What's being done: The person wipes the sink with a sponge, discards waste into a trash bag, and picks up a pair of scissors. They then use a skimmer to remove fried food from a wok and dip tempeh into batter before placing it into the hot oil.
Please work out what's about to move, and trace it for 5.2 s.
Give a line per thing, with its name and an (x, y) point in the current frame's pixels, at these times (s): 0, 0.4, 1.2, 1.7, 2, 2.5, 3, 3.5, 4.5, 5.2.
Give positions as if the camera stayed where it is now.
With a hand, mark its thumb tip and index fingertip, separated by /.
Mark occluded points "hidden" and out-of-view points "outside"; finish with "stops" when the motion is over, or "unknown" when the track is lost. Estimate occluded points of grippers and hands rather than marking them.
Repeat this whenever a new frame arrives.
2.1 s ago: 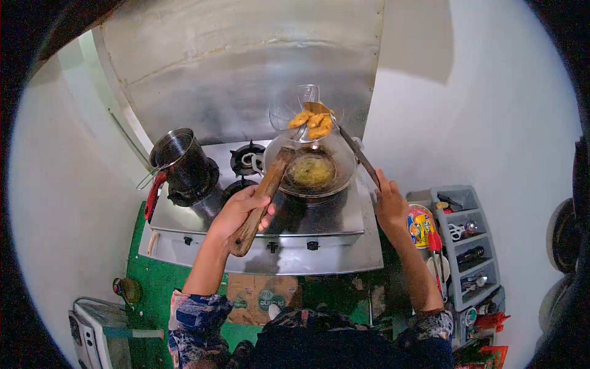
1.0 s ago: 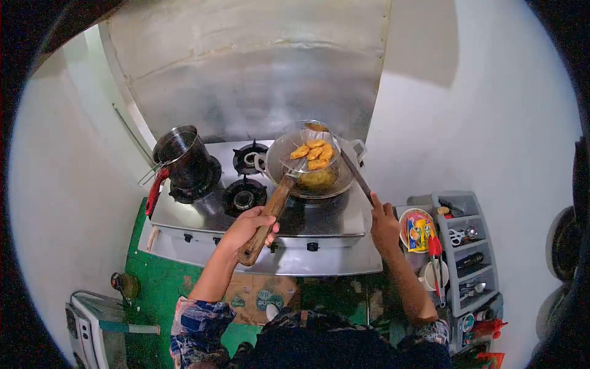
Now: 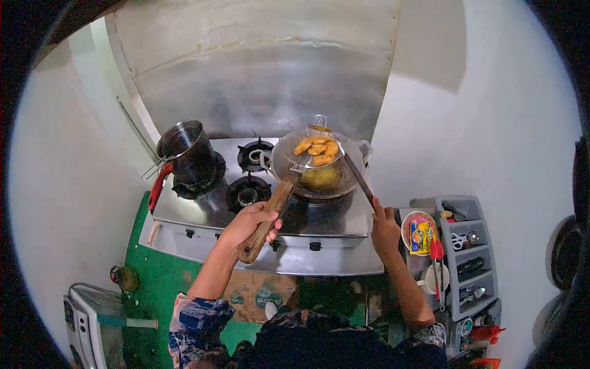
wire skimmer with wooden handle: (292, 176) (290, 175) (292, 177) (293, 177) (292, 177) (291, 176) (290, 174) (291, 173) (238, 145) (154, 162)
long-handled metal spatula: (353, 167) (352, 173) (352, 174) (352, 174) (353, 167) (354, 164) (351, 171) (351, 168) (321, 115) (186, 139)
golden fried pieces: (318, 149) (316, 147) (318, 149) (318, 149) (317, 150) (317, 150) (315, 146) (315, 147) (276, 105) (176, 135)
left hand: (276, 210)/(277, 208) (275, 209)/(277, 207) (276, 210)/(279, 208) (277, 210)/(279, 209) (276, 209)/(280, 205) (275, 210)/(277, 209) (274, 205)/(278, 203) (274, 205)/(277, 203) (186, 184)/(200, 182) (118, 182)/(126, 184)
right hand: (375, 214)/(375, 195) (374, 216)/(375, 197) (378, 215)/(377, 196) (377, 215)/(376, 196) (380, 213)/(377, 193) (380, 208)/(378, 190) (379, 207)/(377, 190) (380, 209)/(379, 191) (341, 189)/(350, 167) (217, 176)/(212, 156)

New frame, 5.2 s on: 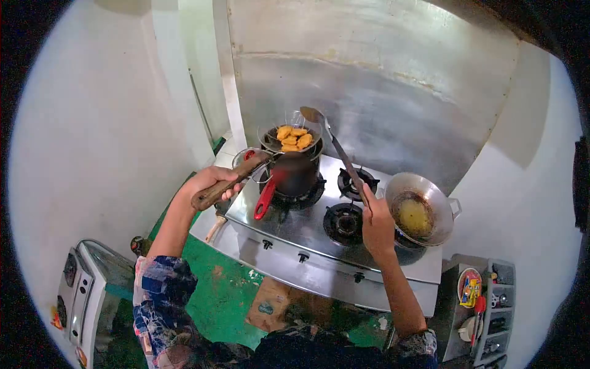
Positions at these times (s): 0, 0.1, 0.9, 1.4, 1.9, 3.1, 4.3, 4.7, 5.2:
long-handled metal spatula: (342, 155) (336, 156) (405, 170) (465, 289) (433, 276) hidden hidden hidden hidden
left hand: (235, 171)/(241, 176) (234, 173)/(241, 179) (219, 171)/(240, 178) (227, 275)/(233, 275) (324, 327)/(323, 328) unknown
right hand: (368, 205)/(368, 183) (364, 202)/(363, 180) (419, 235)/(420, 215) (455, 312)/(457, 305) (426, 298)/(432, 295) unknown

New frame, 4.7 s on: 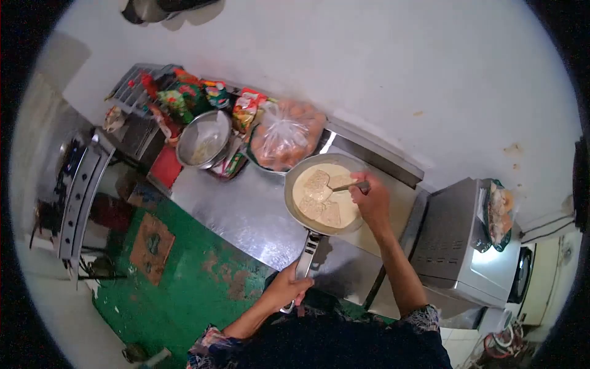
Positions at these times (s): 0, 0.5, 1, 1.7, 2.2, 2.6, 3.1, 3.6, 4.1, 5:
saucepan of batter: (325, 195) (111, 286) (56, 286) (40, 220) (36, 204) (34, 200) (36, 189) (37, 183) (37, 184) (37, 188)
metal spoon: (343, 187) (164, 261) (86, 255) (64, 206) (54, 204) (54, 189) (53, 180) (53, 176) (56, 176) (55, 186)
battered tempeh slice: (340, 183) (189, 232) (101, 255) (74, 214) hidden hidden hidden hidden hidden (62, 196)
left hand: (312, 278)/(313, 262) (190, 332)/(189, 325) (114, 325)/(116, 323) (73, 251)/(74, 252) (60, 231)/(61, 232) (55, 224)/(57, 225) (56, 212)/(57, 213) (57, 200)/(58, 202) stops
right hand: (352, 185)/(353, 178) (180, 266)/(173, 262) (79, 249)/(82, 248) (58, 197)/(61, 198) (56, 201)/(55, 200) (49, 184)/(51, 183) (49, 174)/(51, 174) (51, 171)/(51, 172) (51, 171)/(53, 172) (49, 180)/(52, 183)

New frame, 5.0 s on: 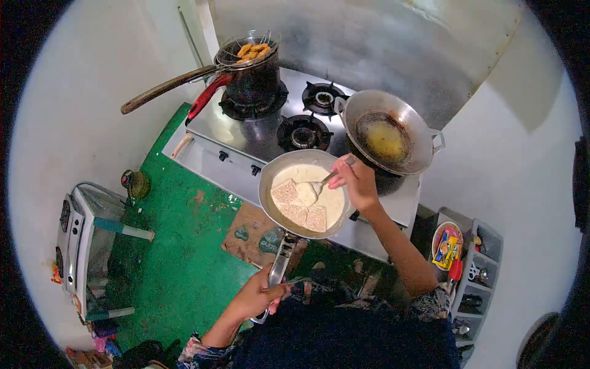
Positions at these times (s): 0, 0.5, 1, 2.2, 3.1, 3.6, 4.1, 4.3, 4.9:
saucepan of batter: (307, 194) (305, 187) (306, 185) (304, 188) (311, 190) (310, 182) (315, 175) stops
metal spoon: (328, 178) (334, 175) (348, 171) (326, 200) (333, 174) (351, 162) (395, 134) (408, 137) (395, 131)
battered tempeh slice: (306, 194) (307, 188) (316, 179) (306, 218) (298, 188) (311, 172) (358, 134) (380, 138) (375, 140)
left hand: (289, 286)/(285, 276) (286, 281)/(281, 272) (285, 281)/(279, 273) (288, 283)/(280, 276) (288, 286)/(281, 277) (286, 279)/(280, 273) (291, 271)/(286, 266) (295, 273)/(290, 268) (296, 270)/(294, 266)
right hand: (341, 159)/(335, 167) (358, 152)/(349, 158) (380, 150)/(371, 154) (340, 183)/(334, 182) (359, 151)/(353, 150) (378, 141)/(372, 141) (426, 125)/(418, 123) (429, 125)/(426, 124) (403, 116)/(401, 117)

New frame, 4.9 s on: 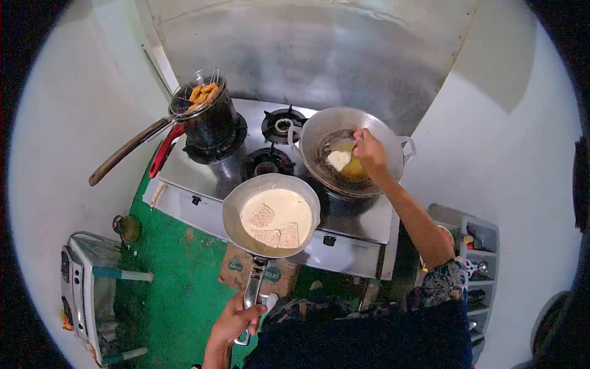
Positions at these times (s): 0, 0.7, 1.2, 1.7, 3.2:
metal spoon: (353, 150) (347, 151) (349, 146) (363, 146) (239, 235)
right hand: (358, 133)/(358, 134) (354, 140)/(354, 137) (357, 138)/(356, 134) (391, 131)/(388, 130) (260, 228)/(254, 224)

